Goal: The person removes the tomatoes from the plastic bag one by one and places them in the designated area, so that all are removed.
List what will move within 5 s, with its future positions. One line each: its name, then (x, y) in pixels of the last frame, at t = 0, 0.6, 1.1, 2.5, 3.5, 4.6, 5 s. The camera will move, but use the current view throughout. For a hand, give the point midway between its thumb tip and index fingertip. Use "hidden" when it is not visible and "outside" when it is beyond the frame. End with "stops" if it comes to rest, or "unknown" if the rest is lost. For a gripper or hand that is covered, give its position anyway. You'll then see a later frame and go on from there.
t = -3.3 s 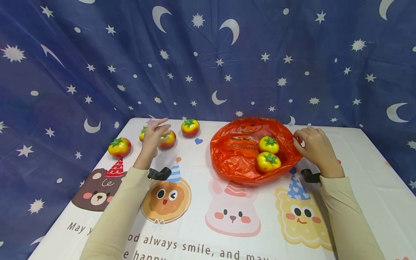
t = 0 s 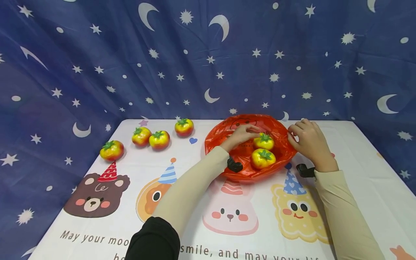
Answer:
yellow-red tomato: (264, 142) (264, 142) (264, 141) (258, 140) (258, 140) (251, 130) (241, 126)
left hand: (260, 133) (261, 135) (263, 138) (256, 137) (254, 137) (248, 128) (238, 124)

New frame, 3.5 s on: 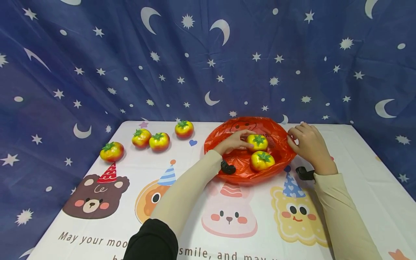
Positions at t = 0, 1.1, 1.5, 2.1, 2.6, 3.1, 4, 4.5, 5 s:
yellow-red tomato: (257, 142) (251, 132) (241, 129) (225, 129) (209, 133) (198, 136) (172, 139) (160, 140) (148, 141)
left hand: (254, 140) (248, 130) (238, 127) (221, 128) (206, 132) (193, 135) (167, 137) (155, 138) (143, 139)

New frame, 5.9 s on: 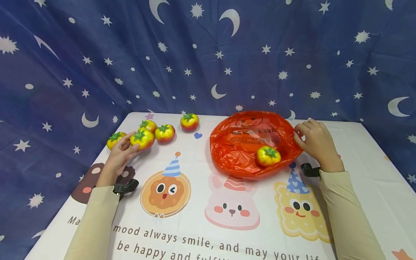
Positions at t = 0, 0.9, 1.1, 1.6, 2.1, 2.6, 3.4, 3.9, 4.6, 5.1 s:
left hand: (137, 137) (136, 143) (136, 143) (135, 144) (132, 144) (126, 141) (120, 128) (140, 122) (176, 117) (204, 117)

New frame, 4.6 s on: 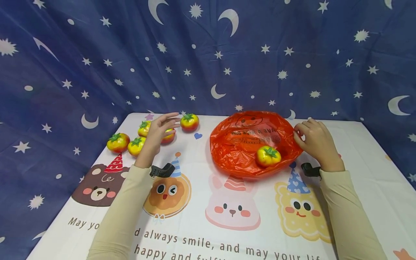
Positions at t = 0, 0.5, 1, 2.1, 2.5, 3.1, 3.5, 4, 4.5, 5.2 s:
left hand: (176, 117) (203, 117) (224, 120) (253, 127) (261, 133) (265, 140) (266, 145) (267, 149) stops

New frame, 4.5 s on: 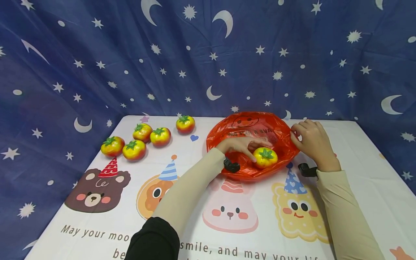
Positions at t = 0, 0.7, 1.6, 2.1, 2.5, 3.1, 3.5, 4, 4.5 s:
yellow-red tomato: (265, 157) (264, 157) (260, 148) (250, 144) (237, 140) (223, 135) (214, 134) (205, 136) (199, 137)
left hand: (264, 153) (262, 152) (257, 144) (247, 141) (234, 137) (219, 133) (212, 133) (202, 134) (196, 135)

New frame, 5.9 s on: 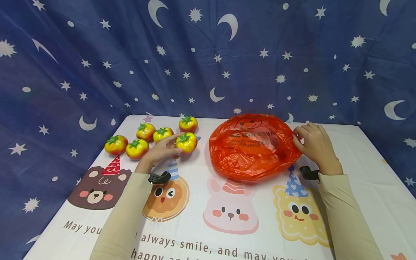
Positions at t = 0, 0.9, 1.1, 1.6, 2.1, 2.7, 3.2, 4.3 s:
yellow-red tomato: (187, 142) (179, 145) stops
left hand: (183, 141) (176, 144) (175, 144) (174, 145) (175, 145) (174, 146) (173, 146) (163, 141)

